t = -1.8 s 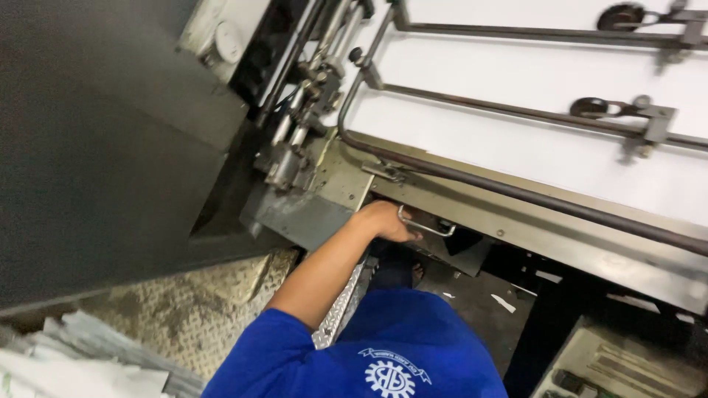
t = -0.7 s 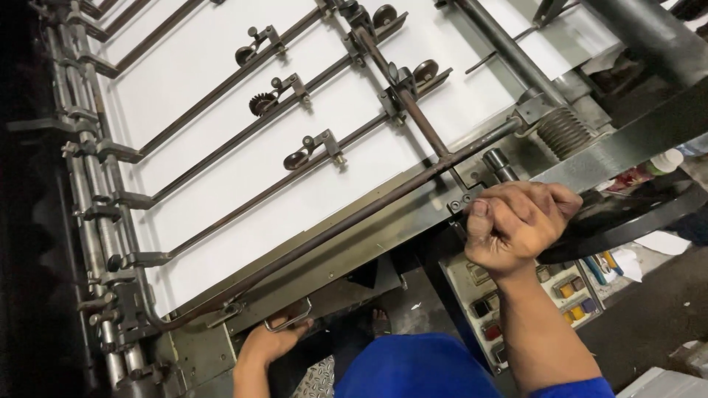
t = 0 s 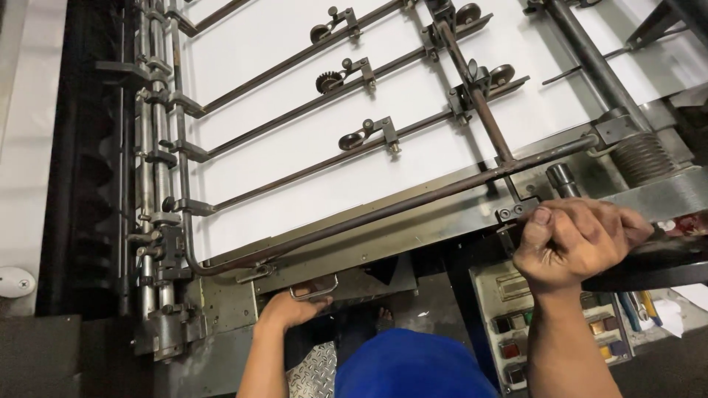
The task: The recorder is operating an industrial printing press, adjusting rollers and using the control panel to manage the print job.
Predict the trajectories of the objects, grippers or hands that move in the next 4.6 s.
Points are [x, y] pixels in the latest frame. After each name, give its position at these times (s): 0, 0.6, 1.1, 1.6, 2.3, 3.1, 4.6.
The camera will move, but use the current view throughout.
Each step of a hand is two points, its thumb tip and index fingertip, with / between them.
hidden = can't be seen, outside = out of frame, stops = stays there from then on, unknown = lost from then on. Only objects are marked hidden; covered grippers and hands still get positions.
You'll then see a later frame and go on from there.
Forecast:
left hand: [327, 304]/[325, 294] [327, 303]/[323, 290] [324, 306]/[318, 294] [325, 307]/[321, 294] [327, 300]/[324, 289] [335, 281]/[335, 267] [325, 304]/[320, 289]
right hand: [542, 217]/[539, 221] [540, 209]/[537, 219] [537, 209]/[536, 217] [536, 209]/[533, 217] [541, 210]/[536, 221] [606, 253]/[581, 250] [533, 205]/[532, 214]

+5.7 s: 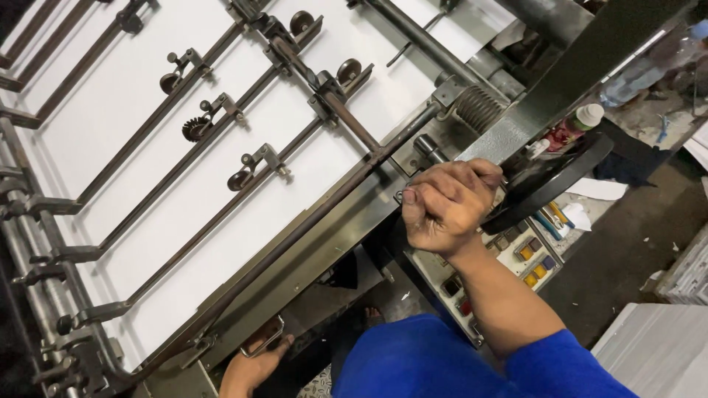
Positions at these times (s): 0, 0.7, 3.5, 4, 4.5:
left hand: [290, 338]/[279, 323] [290, 339]/[280, 324] [295, 313]/[291, 299] [296, 312]/[291, 298] [300, 315]/[294, 303]

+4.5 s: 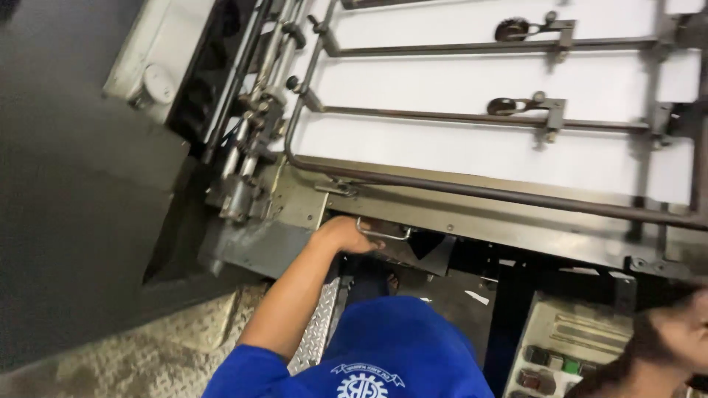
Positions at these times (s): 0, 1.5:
left hand: [380, 249]/[376, 236] [360, 281]/[356, 266]

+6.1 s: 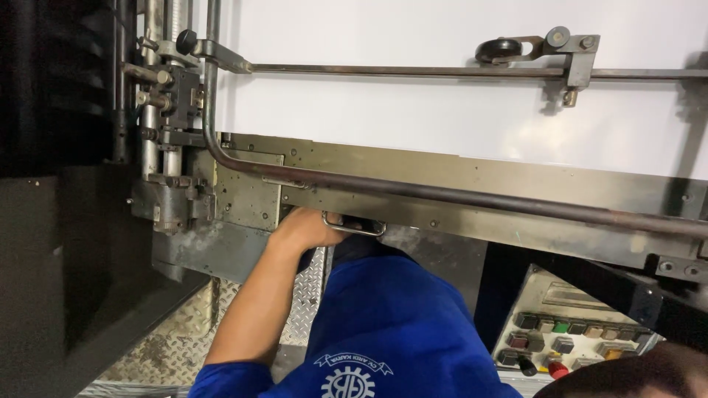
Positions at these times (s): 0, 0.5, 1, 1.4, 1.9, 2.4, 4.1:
left hand: [356, 226]/[361, 204] [358, 225]/[361, 204] [366, 231]/[364, 206] [360, 241]/[367, 217] [377, 243]/[368, 223] [384, 248]/[375, 234] [398, 224]/[395, 198]

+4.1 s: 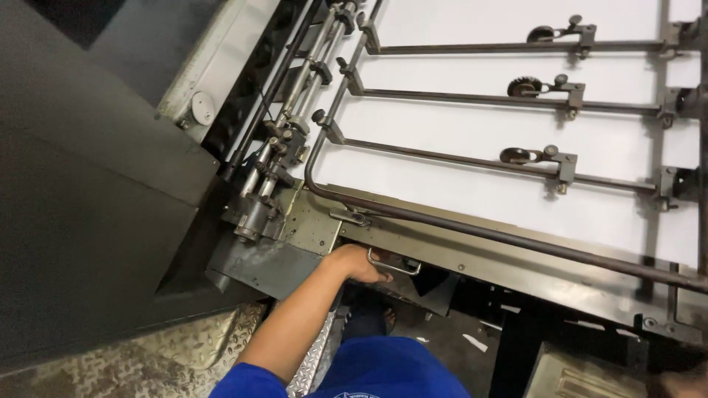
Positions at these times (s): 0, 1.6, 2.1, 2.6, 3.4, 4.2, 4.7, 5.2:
left hand: [390, 282]/[390, 263] [415, 272]/[407, 258] [368, 287]/[358, 265] [358, 292]/[351, 269] [362, 300]/[352, 279] [375, 270]/[371, 246] [379, 263]/[375, 243] [378, 261]/[377, 240]

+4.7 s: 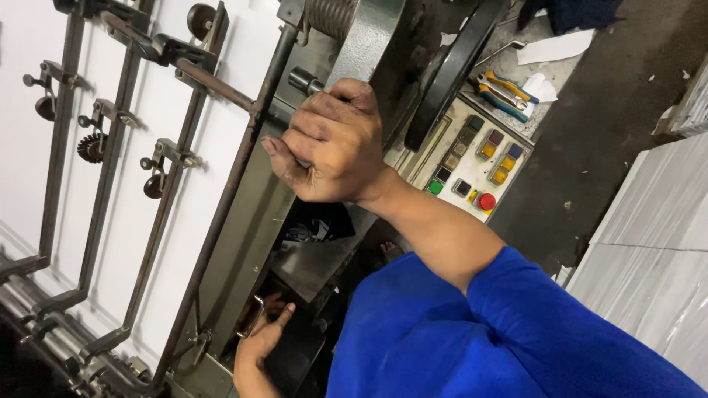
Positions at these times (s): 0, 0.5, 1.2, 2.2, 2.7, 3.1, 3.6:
left hand: [292, 307]/[280, 296] [294, 302]/[281, 290] [309, 325]/[302, 317] [317, 316]/[311, 302] [320, 310]/[315, 303] [319, 310]/[313, 299] [312, 315]/[300, 304]
right hand: [271, 138]/[296, 146] [269, 140]/[295, 145] [258, 166]/[278, 174] unknown

